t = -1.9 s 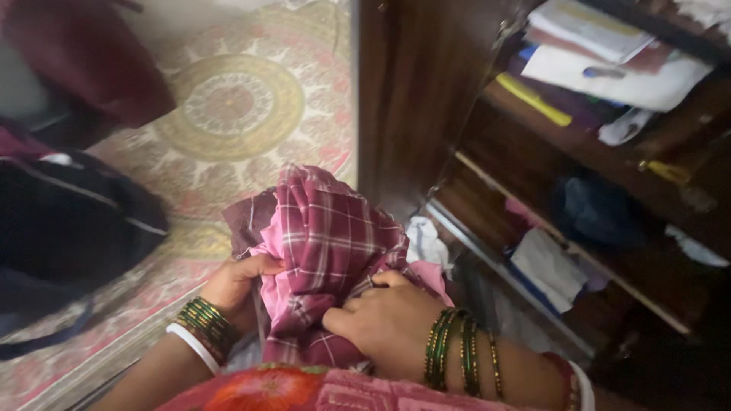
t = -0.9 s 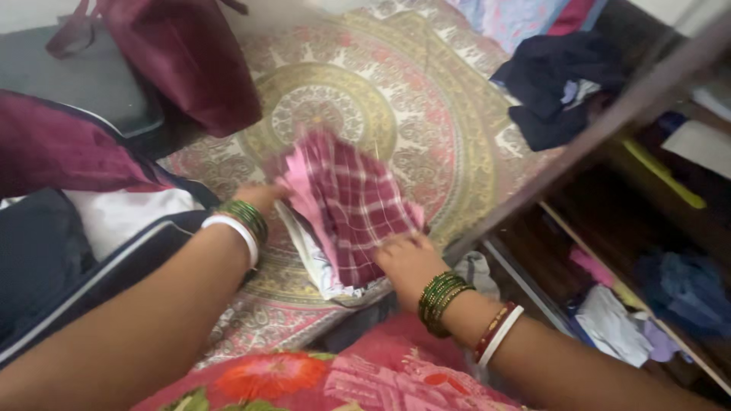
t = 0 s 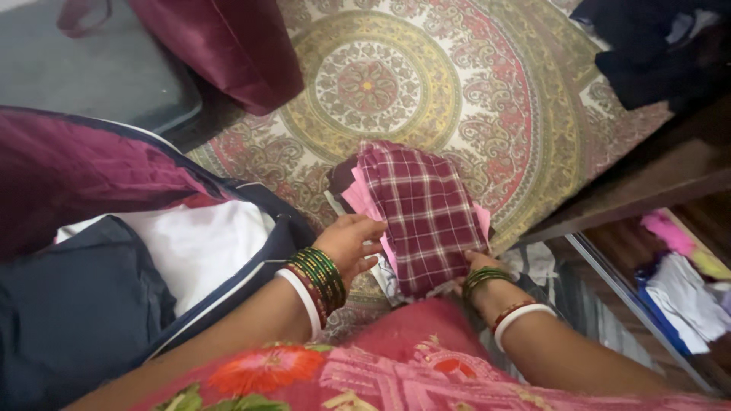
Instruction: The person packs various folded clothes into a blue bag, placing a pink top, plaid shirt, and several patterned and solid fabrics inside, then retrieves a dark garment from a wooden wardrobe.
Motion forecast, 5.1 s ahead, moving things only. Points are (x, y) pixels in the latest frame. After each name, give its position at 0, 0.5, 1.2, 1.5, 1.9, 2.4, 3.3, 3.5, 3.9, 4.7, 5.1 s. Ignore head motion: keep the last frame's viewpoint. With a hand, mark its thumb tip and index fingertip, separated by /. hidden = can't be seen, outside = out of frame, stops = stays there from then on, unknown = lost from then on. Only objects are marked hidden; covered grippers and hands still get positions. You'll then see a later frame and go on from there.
maroon plaid shirt: (423, 215) (405, 194) (385, 176) (439, 196) (322, 254) (146, 282) (246, 265) (245, 261) (250, 256) (203, 282) (221, 276)
left hand: (383, 224)/(375, 222) (395, 227)/(399, 246) (353, 164)/(364, 148) (331, 182)/(341, 119) (137, 339)/(118, 157) outside (158, 307)/(118, 262) (158, 306)/(125, 261) (173, 301)/(139, 259) (76, 318)/(48, 253) (265, 289)/(219, 195)
right hand: (467, 250)/(478, 253) (449, 204)/(444, 197) (351, 321)/(332, 316) (447, 219)/(396, 223) (516, 185)/(449, 178) (430, 115)/(328, 120) (319, 222)/(334, 190) (321, 215)/(325, 187) (317, 211)/(325, 171) (294, 234)/(304, 152) (229, 213)/(225, 219)

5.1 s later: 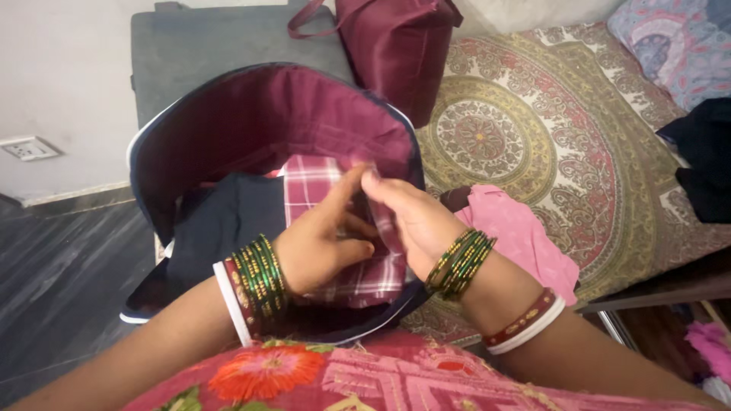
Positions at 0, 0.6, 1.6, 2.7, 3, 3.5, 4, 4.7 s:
maroon plaid shirt: (337, 223) (348, 244) (376, 248) (386, 247) (384, 244) (389, 232) (371, 229) (374, 233)
left hand: (369, 247)/(365, 162) (334, 221)/(334, 205) (265, 217)/(233, 191) (286, 243)/(274, 199) (361, 221)/(342, 170) (391, 286)/(411, 228) (386, 289)/(407, 225) (389, 280)/(399, 211)
right hand: (372, 177)/(355, 183) (385, 228)/(410, 198) (401, 284)/(360, 206) (410, 228)/(419, 198) (421, 207)/(432, 193) (421, 189)/(414, 163) (398, 207)/(389, 178) (439, 234)/(436, 229)

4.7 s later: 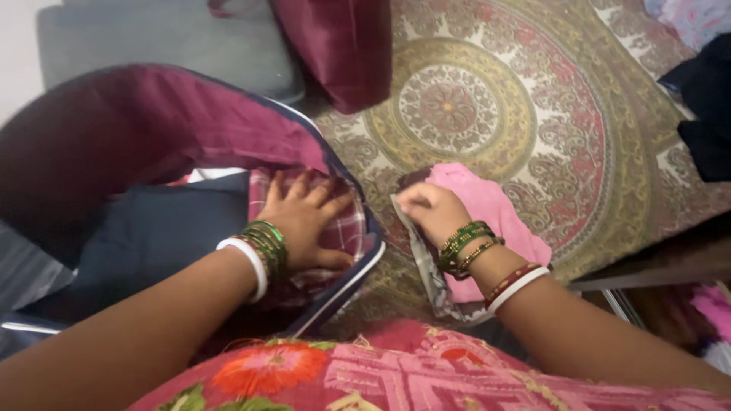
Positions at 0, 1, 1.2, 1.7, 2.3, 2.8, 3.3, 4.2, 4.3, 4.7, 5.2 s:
maroon plaid shirt: (308, 228) (370, 200) stops
pink top: (489, 223) (489, 221) (485, 221) (463, 205) (436, 104) (294, 106) (337, 204) (204, 243) (210, 249) (214, 244) (224, 244)
left hand: (349, 267)/(351, 190) (341, 243)/(340, 178) (341, 242)/(337, 178) (334, 231)/(329, 183) (231, 114)/(321, 125) (165, 156)/(249, 135) (161, 165)/(271, 159) (194, 232)/(210, 226) (204, 251)/(216, 232) (211, 257)/(229, 244) (223, 271)/(227, 218)
right hand: (400, 206)/(397, 200) (508, 287)/(498, 271) (502, 276)/(496, 268) (474, 185)/(468, 192) outside outside (418, 117)/(438, 127) (313, 304)/(296, 280) (316, 302)/(298, 273) (292, 246)/(298, 235) (339, 232)/(336, 221)

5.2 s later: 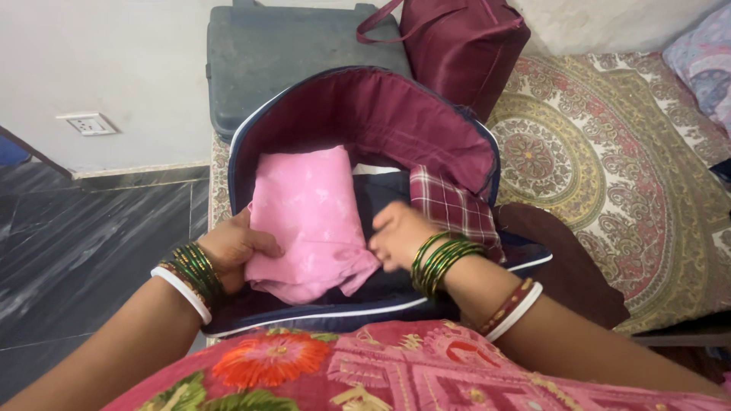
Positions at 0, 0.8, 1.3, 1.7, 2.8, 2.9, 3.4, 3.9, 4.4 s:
pink top: (306, 223) (307, 227) (296, 223) (286, 201) (297, 167) (297, 167) (297, 167) (297, 167) (303, 202)
left hand: (279, 250)/(289, 205) (281, 257)/(272, 202) (349, 271)/(336, 184) (322, 270)/(315, 177) (500, 211)/(494, 194) (490, 233)/(484, 212) (390, 141)/(382, 130) (305, 146)/(306, 141) (272, 193)/(244, 178)
right hand: (380, 244)/(377, 233) (342, 252)/(345, 225) (368, 228)/(384, 207) (410, 211)/(420, 191) (496, 242)/(495, 247) (503, 256)/(505, 260) (498, 269)/(505, 271) (441, 193)/(432, 190) (413, 231)/(412, 198)

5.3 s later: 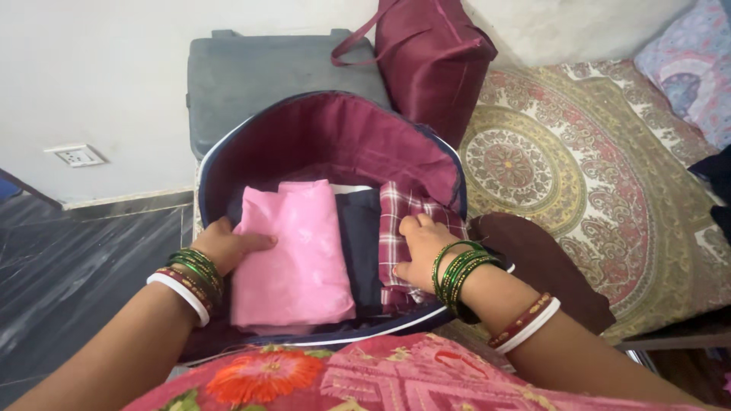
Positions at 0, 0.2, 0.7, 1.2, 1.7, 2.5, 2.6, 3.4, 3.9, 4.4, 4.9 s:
pink top: (291, 253) (279, 252) (243, 257) (274, 257) (250, 229) stops
brown folded cloth: (543, 265) (543, 265) (543, 265) (543, 265) (543, 265) (543, 265) (543, 265) (543, 265) (547, 245) (572, 223) (667, 179)
left hand: (269, 242)/(235, 235) (256, 237)/(229, 230) (222, 244)/(187, 233) (267, 244)/(236, 242) (334, 275)/(331, 214) (339, 274)/(334, 209) (335, 271)/(327, 207) (478, 241)/(473, 202) (456, 223)/(456, 208) (449, 227)/(448, 217) (427, 190)/(429, 193)
right hand: (397, 271)/(404, 230) (394, 273)/(402, 230) (385, 271)/(398, 218) (364, 263)/(388, 193) (355, 277)/(386, 195) (365, 273)/(398, 195) (369, 272)/(399, 196) (504, 258)/(502, 259) (548, 301)/(548, 316) (544, 268)/(541, 262) (619, 163)/(595, 133)

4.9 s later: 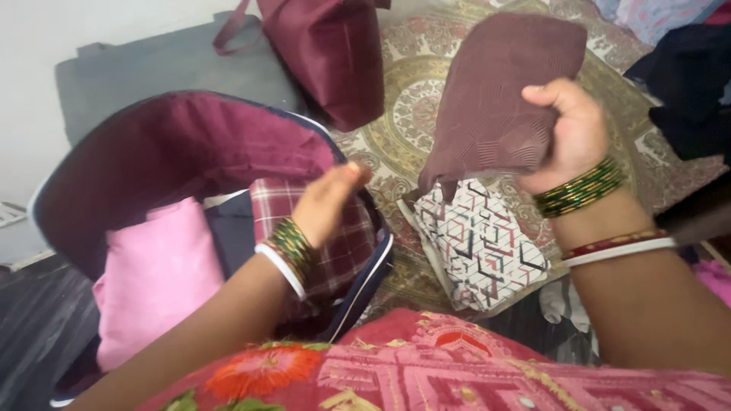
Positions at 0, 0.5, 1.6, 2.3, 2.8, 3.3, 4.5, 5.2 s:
brown folded cloth: (503, 103) (295, 216) (245, 283) (213, 286) (265, 270) (265, 286) (247, 215) (247, 215)
white geometric-patterned cloth: (480, 245) (480, 245) (480, 245) (480, 245) (480, 245) (480, 245) (487, 228) (495, 220)
left hand: (359, 171)/(371, 173) (226, 171)/(318, 171) (234, 242)/(262, 241) (305, 290)/(273, 211) (321, 307)/(309, 233) (311, 306)/(297, 230) (453, 240)/(442, 211) (450, 236)/(439, 207)
right hand: (537, 87)/(509, 62) (383, 134)/(356, 135) (327, 253)/(347, 229) (385, 269)/(350, 181) (399, 286)/(361, 197) (392, 284)/(362, 200) (509, 253)/(519, 259) (517, 242)/(514, 244)

